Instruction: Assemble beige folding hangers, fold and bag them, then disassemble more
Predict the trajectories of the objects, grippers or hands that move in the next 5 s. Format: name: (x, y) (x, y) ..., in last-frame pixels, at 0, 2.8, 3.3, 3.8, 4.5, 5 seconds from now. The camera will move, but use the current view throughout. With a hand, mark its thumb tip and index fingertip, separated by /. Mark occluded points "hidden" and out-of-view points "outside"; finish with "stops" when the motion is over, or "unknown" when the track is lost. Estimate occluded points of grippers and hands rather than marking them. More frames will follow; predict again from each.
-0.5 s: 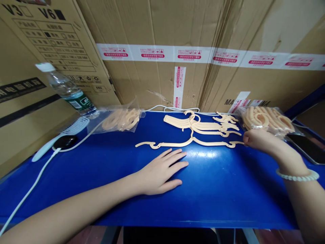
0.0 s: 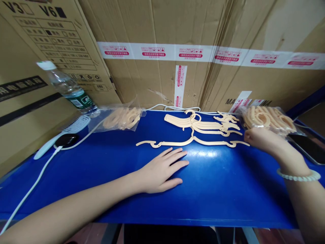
small beige hanger end piece: hidden hidden hidden (224, 116) (208, 129) (173, 143)
right hand: (249, 138)/(249, 143) (239, 124)/(236, 124) (238, 121)/(234, 120) (229, 117)/(228, 117) (209, 121)/(208, 126) (199, 130)/(197, 130)

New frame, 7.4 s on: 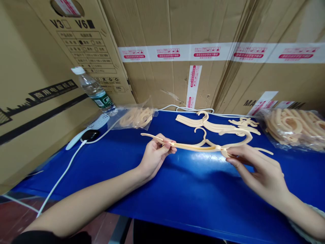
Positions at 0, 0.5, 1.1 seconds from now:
beige hanger body with hook: (221, 148) (220, 137) (205, 147)
small beige hanger end piece: (158, 140) (160, 143) (160, 148)
left hand: (176, 142)/(168, 144) (188, 179)/(195, 175) (193, 192)/(198, 170)
right hand: (230, 158)/(225, 155) (227, 151)/(226, 147) (218, 156)/(214, 156)

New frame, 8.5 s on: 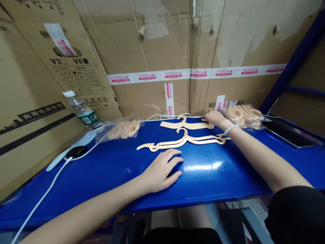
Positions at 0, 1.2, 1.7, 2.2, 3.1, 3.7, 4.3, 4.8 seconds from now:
beige hanger body with hook: (183, 125) (183, 124) (185, 114) (190, 120) (191, 133) (192, 133) (194, 128) (194, 128)
small beige hanger end piece: (207, 120) (153, 136) (139, 131) (143, 130) (146, 133) (144, 134) (147, 132) (147, 131)
left hand: (180, 172)/(184, 163) (168, 141)/(164, 142) (153, 129)/(150, 133) (155, 130)/(150, 134) (157, 136)/(153, 140) (158, 137)/(151, 139) (157, 135)/(154, 137) (159, 135)/(155, 138)
right hand: (206, 119)/(207, 121) (200, 127)/(198, 126) (199, 124)/(200, 122) (202, 129)/(203, 127) (204, 134)/(203, 133) (204, 135)/(204, 136) (207, 133)/(207, 133) (206, 132)/(207, 131)

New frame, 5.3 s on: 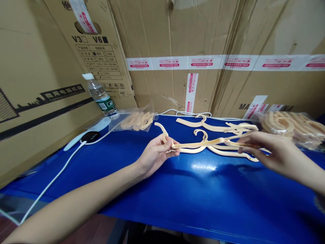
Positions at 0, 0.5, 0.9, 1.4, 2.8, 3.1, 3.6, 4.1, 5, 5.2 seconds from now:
beige hanger body with hook: (222, 140) (213, 139) (224, 121) (208, 158) (210, 146) stops
small beige hanger end piece: (165, 133) (153, 134) (157, 125) (154, 157) (164, 145) stops
left hand: (178, 140)/(172, 145) (174, 140)/(163, 142) (183, 153)/(180, 148) (195, 195)/(202, 170) (193, 188)/(199, 167) (194, 189)/(199, 168) (193, 187)/(198, 167) (192, 185)/(198, 167) (191, 180)/(197, 169) (192, 179)/(197, 170)
right hand: (243, 147)/(239, 146) (234, 154)/(235, 155) (241, 148)/(239, 143) (234, 163)/(236, 167) (237, 151)/(236, 153) (237, 151)/(236, 153) (238, 152)/(237, 154) (240, 151)/(239, 152) (244, 149)/(245, 152) (249, 144)/(249, 148)

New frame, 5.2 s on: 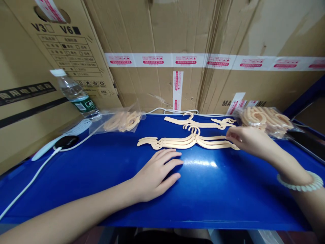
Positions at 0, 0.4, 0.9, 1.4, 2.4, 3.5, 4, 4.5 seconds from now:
beige hanger body with hook: (190, 121) (190, 121) (190, 121) (190, 121) (190, 121) (190, 122) (202, 102) (208, 131)
small beige hanger end piece: (227, 121) (227, 121) (227, 121) (227, 121) (197, 127) (147, 140) (131, 128) (146, 133)
left hand: (179, 175)/(184, 165) (179, 176)/(184, 167) (178, 178)/(185, 169) (179, 177)/(186, 169) (179, 163)/(183, 152) (166, 140)/(161, 143) (153, 126)/(150, 128) (162, 139)/(155, 141)
right hand: (230, 137)/(231, 140) (242, 123)/(237, 121) (240, 121)/(236, 120) (236, 115)/(231, 114) (206, 127)/(206, 123) (210, 127)/(210, 128) (221, 124)/(219, 121) (222, 139)/(222, 137)

